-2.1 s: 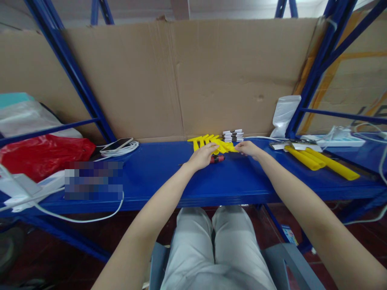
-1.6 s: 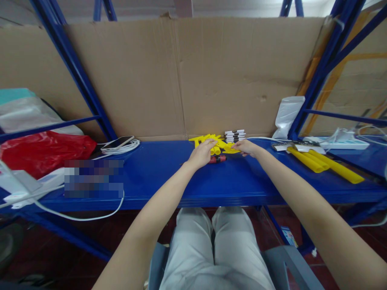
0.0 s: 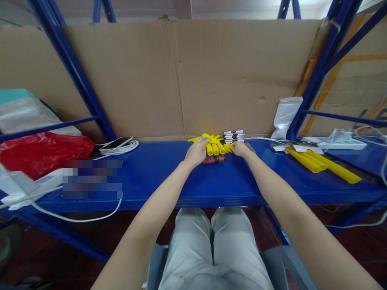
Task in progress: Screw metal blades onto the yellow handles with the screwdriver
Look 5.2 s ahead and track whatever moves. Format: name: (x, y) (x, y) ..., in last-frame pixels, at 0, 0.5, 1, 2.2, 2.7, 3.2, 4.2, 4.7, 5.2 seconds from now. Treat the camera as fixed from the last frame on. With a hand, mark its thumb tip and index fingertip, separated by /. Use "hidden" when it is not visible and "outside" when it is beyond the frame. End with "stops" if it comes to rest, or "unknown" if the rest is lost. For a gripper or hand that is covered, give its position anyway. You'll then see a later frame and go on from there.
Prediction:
yellow T-shaped scraper handle: (209, 147) (210, 145) (220, 140) (192, 145) stops
left hand: (203, 148)/(211, 139) (204, 149)/(209, 133) (209, 151)/(215, 139) (195, 147)/(194, 149) (197, 149)/(195, 147) (196, 150)/(197, 151) unknown
right hand: (233, 149)/(230, 149) (218, 135)/(215, 140) (235, 130)/(236, 131) (223, 144)/(220, 147) (225, 146)/(221, 148) (223, 148)/(220, 148) (225, 145)/(222, 146) (278, 144)/(277, 143) unknown

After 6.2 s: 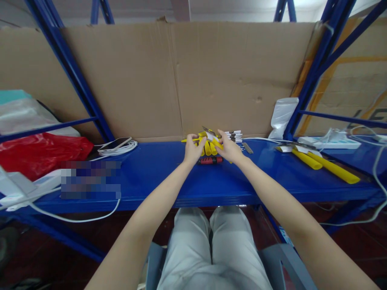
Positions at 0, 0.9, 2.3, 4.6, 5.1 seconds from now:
yellow T-shaped scraper handle: (218, 145) (216, 152) (187, 141) (193, 153) (194, 153)
black and white blade sleeve: (210, 135) (209, 138) (205, 140) (251, 137) (251, 138)
left hand: (204, 137)/(200, 137) (203, 136)/(207, 137) (198, 136)/(194, 132) (197, 144)/(195, 139) (199, 145)/(197, 140)
right hand: (216, 146)/(216, 130) (214, 142)/(216, 131) (213, 135)/(220, 144) (254, 140)/(254, 136) unknown

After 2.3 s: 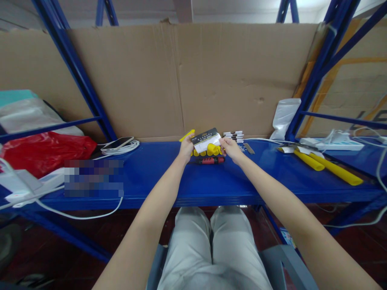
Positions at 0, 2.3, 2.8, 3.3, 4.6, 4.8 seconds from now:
yellow T-shaped scraper handle: (189, 141) (195, 153) (196, 153) (196, 154) (194, 154) (192, 151)
black and white blade sleeve: (207, 140) (253, 138) (252, 139) (252, 140) (255, 141) (255, 141)
red and black screwdriver: (210, 160) (210, 160) (210, 160) (210, 160) (211, 159) (218, 153)
left hand: (200, 136)/(196, 132) (198, 144)/(197, 139) (200, 145)/(198, 140) (201, 145)/(200, 140) (196, 141)/(203, 140) (193, 137)/(195, 136)
right hand: (215, 135)/(221, 144) (256, 141)/(255, 137) unknown

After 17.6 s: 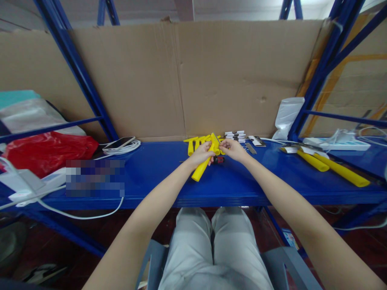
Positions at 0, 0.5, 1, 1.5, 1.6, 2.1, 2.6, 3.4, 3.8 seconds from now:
yellow T-shaped scraper handle: (205, 160) (205, 160) (206, 161) (202, 160) (202, 161) (207, 159) (236, 154) (234, 150) (202, 145)
left hand: (216, 154)/(217, 143) (216, 156)/(217, 142) (217, 156)/(220, 146) (209, 152)/(211, 143) (210, 152)/(212, 143) (215, 150)/(218, 143) (245, 146)/(244, 142) (241, 142)/(239, 137) (210, 140)/(205, 128)
right hand: (219, 148)/(220, 147) (221, 148)/(222, 148) (221, 147)/(222, 148) (246, 145)/(243, 148) (249, 148)/(247, 150) (248, 147)/(246, 149) (255, 144)/(251, 143) (250, 147)/(244, 145) (245, 149)/(239, 145)

